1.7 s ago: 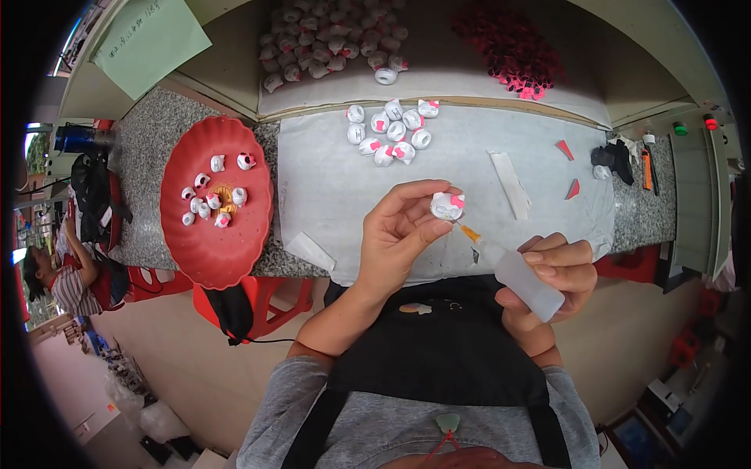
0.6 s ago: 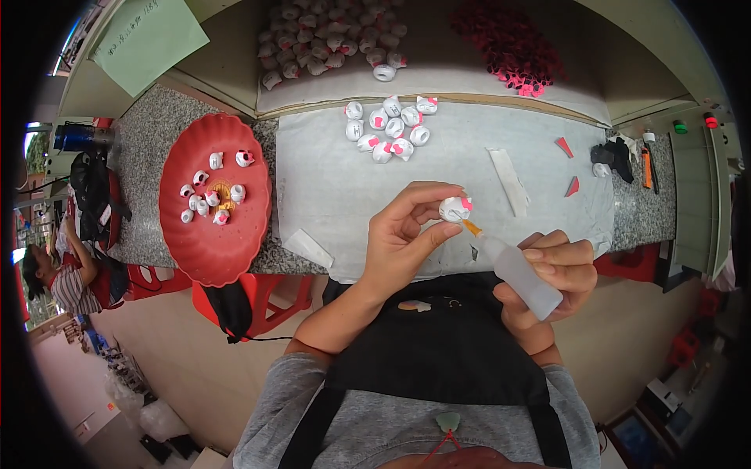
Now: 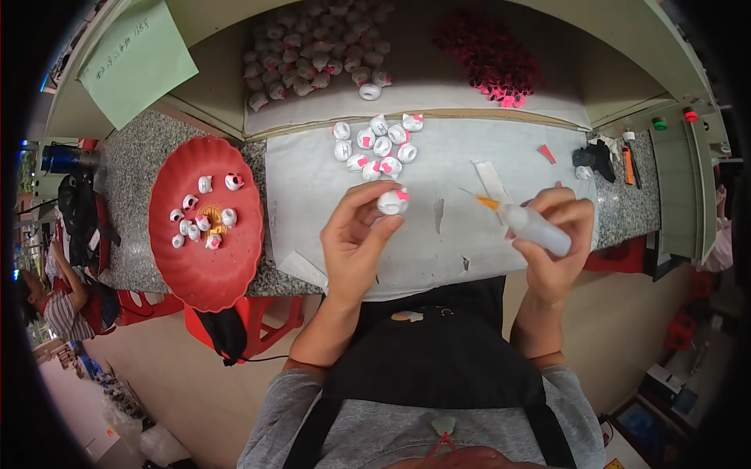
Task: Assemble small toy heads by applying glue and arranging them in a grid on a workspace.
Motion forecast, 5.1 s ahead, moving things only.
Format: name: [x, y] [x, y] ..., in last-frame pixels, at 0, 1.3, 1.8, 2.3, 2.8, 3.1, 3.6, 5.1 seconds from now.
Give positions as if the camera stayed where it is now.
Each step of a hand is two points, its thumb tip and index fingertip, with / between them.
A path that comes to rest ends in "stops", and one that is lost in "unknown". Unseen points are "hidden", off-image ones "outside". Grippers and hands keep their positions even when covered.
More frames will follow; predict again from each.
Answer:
translucent glue bottle with orange nozzle: [532, 226] [507, 225] [503, 230] [485, 232] [484, 228] [483, 227] [486, 237] [554, 227]
white toy head with pink bow: [393, 202] [435, 208] [440, 216] [440, 230] [438, 223] [438, 221] [443, 240] [194, 202]
white toy head with pink bow: [413, 122] [413, 122] [413, 122] [413, 122] [413, 122] [413, 122] [413, 122] [434, 205]
left hand: [401, 223]/[388, 187] [437, 226]/[437, 193] [447, 235]/[448, 204] [438, 248]/[437, 221] [429, 241]/[433, 210] [430, 238]/[431, 209] [436, 253]/[438, 223] [437, 221]/[432, 187]
right hand: [513, 237]/[544, 218] [467, 231]/[473, 220] [462, 230]/[469, 220] [446, 247]/[451, 216] [442, 240]/[445, 213] [442, 236]/[443, 210] [446, 251]/[447, 225] [546, 236]/[562, 216]

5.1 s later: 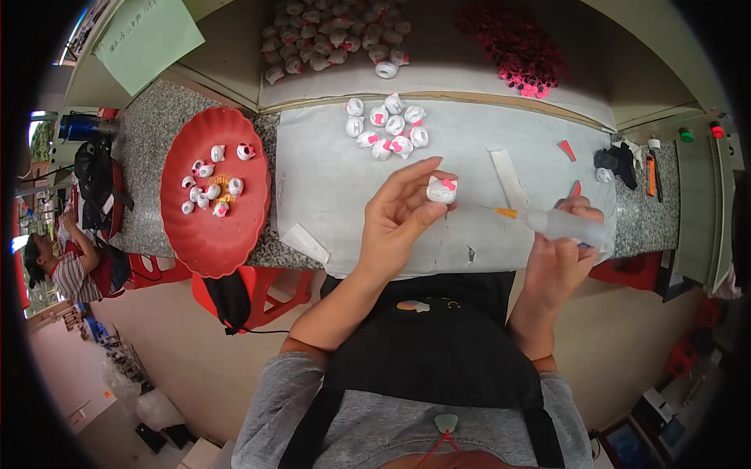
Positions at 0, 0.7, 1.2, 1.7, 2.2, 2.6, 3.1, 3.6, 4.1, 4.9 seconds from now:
translucent glue bottle with orange nozzle: [566, 226] [503, 269] [508, 270] [508, 273] [504, 271] [501, 269] [535, 207] [509, 45] [511, 67] [503, 212]
white toy head with pink bow: [441, 189] [434, 200] [434, 200] [438, 202] [439, 202] [442, 205] [377, 169] [342, 173] [368, 172] [444, 198]
left hand: [443, 206]/[441, 170] [437, 220]/[430, 175] [435, 219]/[429, 177] [440, 223]/[434, 179] [440, 222]/[435, 178] [441, 222]/[445, 191] [383, 187]/[369, 150] [352, 191]/[334, 155] [372, 189]/[354, 151] [439, 214]/[443, 185]
right hand: [557, 234]/[575, 215] [470, 287]/[520, 260] [477, 282]/[527, 262] [474, 287]/[526, 264] [473, 284]/[523, 263] [467, 281]/[517, 260] [516, 211]/[542, 189] [498, 45]/[509, 34] [500, 73]/[506, 64] [462, 211]/[469, 203]

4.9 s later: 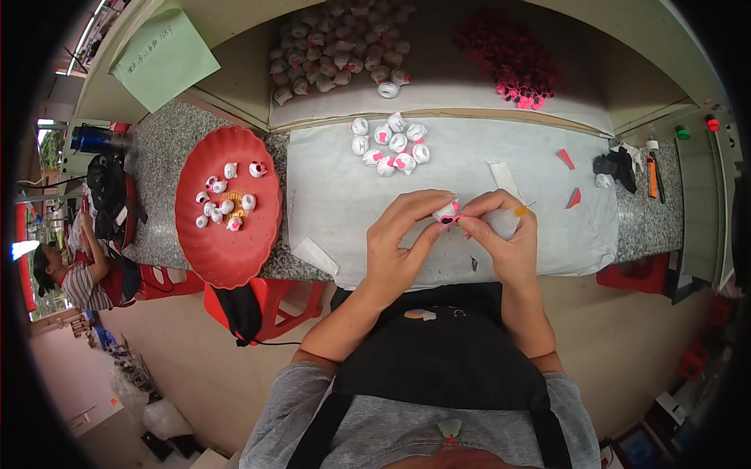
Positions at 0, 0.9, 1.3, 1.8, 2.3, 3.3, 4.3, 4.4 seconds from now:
translucent glue bottle with orange nozzle: [502, 222] [486, 229] [487, 228] [485, 227] [480, 224] [485, 255] [502, 241] [501, 239]
white toy head with pink bow: [446, 211] [439, 227] [437, 217] [438, 216] [437, 215] [441, 217] [438, 239] [433, 239]
folded white tissue: [503, 182] [503, 182] [503, 182] [503, 182] [503, 182] [458, 227] [518, 199] [518, 199]
left hand: [441, 226]/[445, 198] [436, 239]/[438, 215] [434, 233]/[436, 205] [435, 230]/[436, 207] [432, 228]/[433, 204] [439, 231]/[433, 207] [445, 245]/[445, 224] [449, 243]/[451, 222]
right hand: [464, 222]/[470, 215] [445, 240]/[446, 214] [446, 233]/[446, 203] [446, 228]/[445, 201] [443, 227]/[443, 203] [463, 225]/[467, 218] [457, 241]/[457, 219] [461, 240]/[461, 217]

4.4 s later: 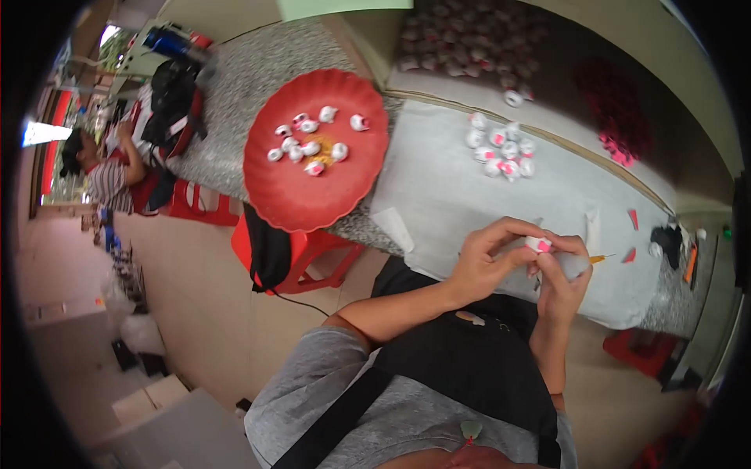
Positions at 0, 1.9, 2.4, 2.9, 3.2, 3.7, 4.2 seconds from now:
translucent glue bottle with orange nozzle: [571, 264] [586, 306] [580, 305] [581, 307] [579, 306] [577, 305] [604, 255]
white toy head with pink bow: [539, 244] [327, 127] stops
white toy head with pink bow: [526, 168] [538, 226] [536, 225] [538, 230] [538, 229] [539, 236] [497, 192]
left hand: [528, 254]/[535, 234] [534, 245]/[533, 206] [531, 246]/[532, 208] [533, 249]/[534, 211] [532, 247]/[533, 210] [532, 254]/[539, 222] [497, 213]/[494, 179]
right hand: [537, 254]/[543, 233] [555, 311]/[598, 301] [551, 309]/[594, 300] [553, 309]/[595, 302] [554, 311]/[593, 304] [549, 308]/[592, 299] [587, 259]/[617, 248]

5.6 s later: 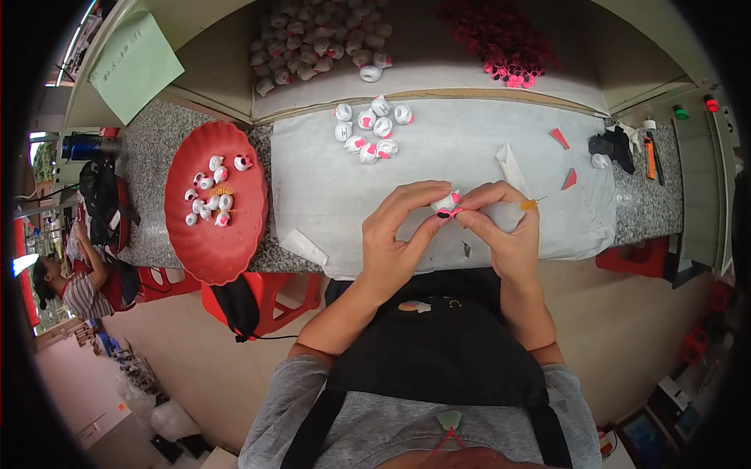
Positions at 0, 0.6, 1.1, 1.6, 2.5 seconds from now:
translucent glue bottle with orange nozzle: [506, 215] [483, 227] [495, 226] [494, 224] [532, 187]
white toy head with pink bow: [446, 203] [436, 212] [450, 218] [448, 215] [423, 195]
small pink and black toy glasses: [448, 215] hidden hidden hidden [430, 204]
left hand: [438, 217]/[440, 192] [431, 229]/[428, 200] [440, 233]/[444, 203] [438, 233]/[440, 203] [414, 204]/[415, 181]
right hand: [460, 218]/[471, 208] [445, 240]/[450, 199] [451, 233]/[456, 206] [454, 232]/[456, 204] [525, 186]/[524, 168]

